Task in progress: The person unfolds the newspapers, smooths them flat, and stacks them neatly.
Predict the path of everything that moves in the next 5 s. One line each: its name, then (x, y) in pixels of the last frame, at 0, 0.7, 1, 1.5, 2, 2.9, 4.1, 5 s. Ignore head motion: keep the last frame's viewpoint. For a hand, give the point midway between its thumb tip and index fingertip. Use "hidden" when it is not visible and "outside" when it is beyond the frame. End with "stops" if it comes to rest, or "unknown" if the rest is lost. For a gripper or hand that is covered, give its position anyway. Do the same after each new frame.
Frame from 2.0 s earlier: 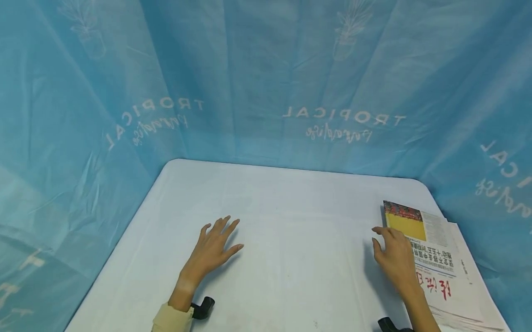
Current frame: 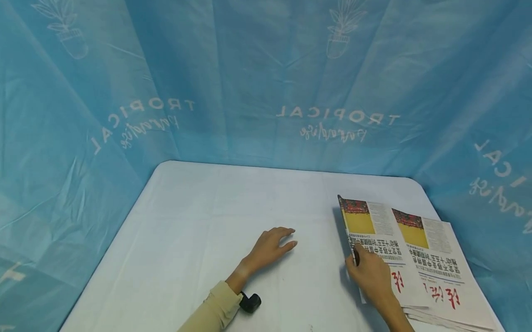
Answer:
newspaper with red masthead: (382, 249) (333, 248) (328, 251) (324, 253) (308, 260) (284, 261) stops
left hand: (297, 237) (297, 221) (292, 222) (287, 224) (278, 229) (254, 231) (263, 213) (258, 207)
right hand: (353, 257) (309, 260) (299, 263) (291, 263) (297, 262) (307, 260) (306, 259) (316, 233)

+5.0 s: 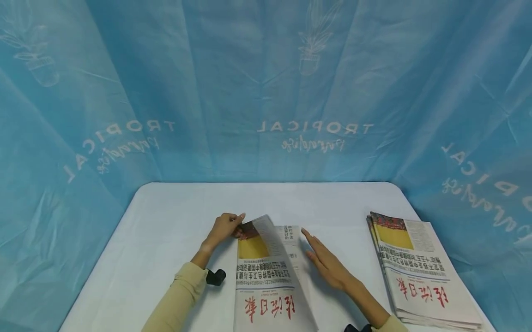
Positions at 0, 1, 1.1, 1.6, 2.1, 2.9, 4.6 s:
newspaper with red masthead: (271, 273) (259, 278) (256, 278) (254, 277) (258, 275) (259, 275) (265, 249)
left hand: (245, 222) (219, 245) (216, 244) (213, 238) (198, 250) (203, 251) (206, 232)
right hand: (305, 243) (299, 257) (300, 257) (308, 258) (311, 252) (314, 252) (321, 232)

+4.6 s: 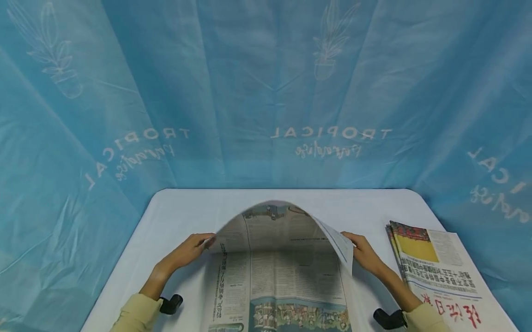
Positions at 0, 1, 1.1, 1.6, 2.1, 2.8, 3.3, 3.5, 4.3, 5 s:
newspaper with red masthead: (278, 258) (278, 245) (278, 245) (275, 251) (276, 255) (278, 256) (274, 255) (273, 254) (274, 252) (280, 256)
left hand: (219, 239) (218, 242) (217, 242) (215, 245) (212, 249) (230, 237) (304, 230) (318, 229) (316, 237) (294, 236)
right hand: (337, 241) (331, 237) (331, 237) (333, 241) (340, 258) (346, 270) (351, 277) (350, 277) (345, 273) (338, 269)

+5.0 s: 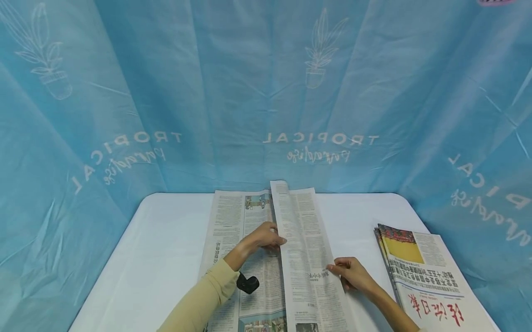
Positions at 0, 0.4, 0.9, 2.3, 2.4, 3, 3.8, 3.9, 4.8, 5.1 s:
newspaper with red masthead: (273, 260) (274, 260) (271, 261) (252, 264) (250, 265) (239, 266) (241, 267) (242, 266) (248, 265) (244, 263)
left hand: (286, 239) (267, 236) (225, 242) (169, 253) (164, 256) (145, 252) (123, 260) (123, 260) (125, 255) (128, 255)
right hand: (329, 271) (328, 266) (332, 268) (348, 265) (348, 265) (357, 264) (370, 260) (372, 261) (378, 264) (378, 266)

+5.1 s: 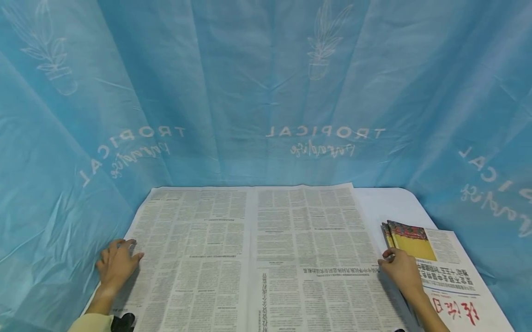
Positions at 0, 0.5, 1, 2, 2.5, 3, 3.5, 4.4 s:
newspaper with red masthead: (439, 272) (439, 272) (439, 274) (446, 276) (416, 280) (368, 276) (333, 273) (305, 274)
left hand: (137, 249) (168, 238) (219, 236) (275, 242) (283, 247) (292, 248) (291, 243) (283, 247)
right hand: (385, 263) (388, 261) (407, 271) (415, 281) (397, 285) (345, 285) (312, 289) (294, 297)

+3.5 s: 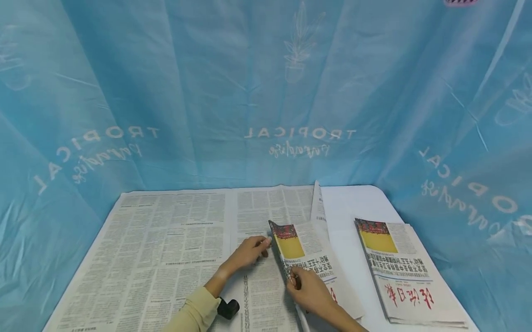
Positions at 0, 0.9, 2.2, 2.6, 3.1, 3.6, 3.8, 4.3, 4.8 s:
newspaper with red masthead: (313, 268) (287, 272) (253, 274) (254, 274) (253, 276) (256, 276) (259, 274) (257, 276) (250, 281)
left hand: (272, 243) (264, 247) (221, 245) (223, 235) (227, 240) (237, 238) (237, 232) (237, 230) unknown
right hand: (293, 286) (277, 295) (305, 284) (294, 289) (286, 298) (289, 300) (295, 278) (284, 282) (287, 287)

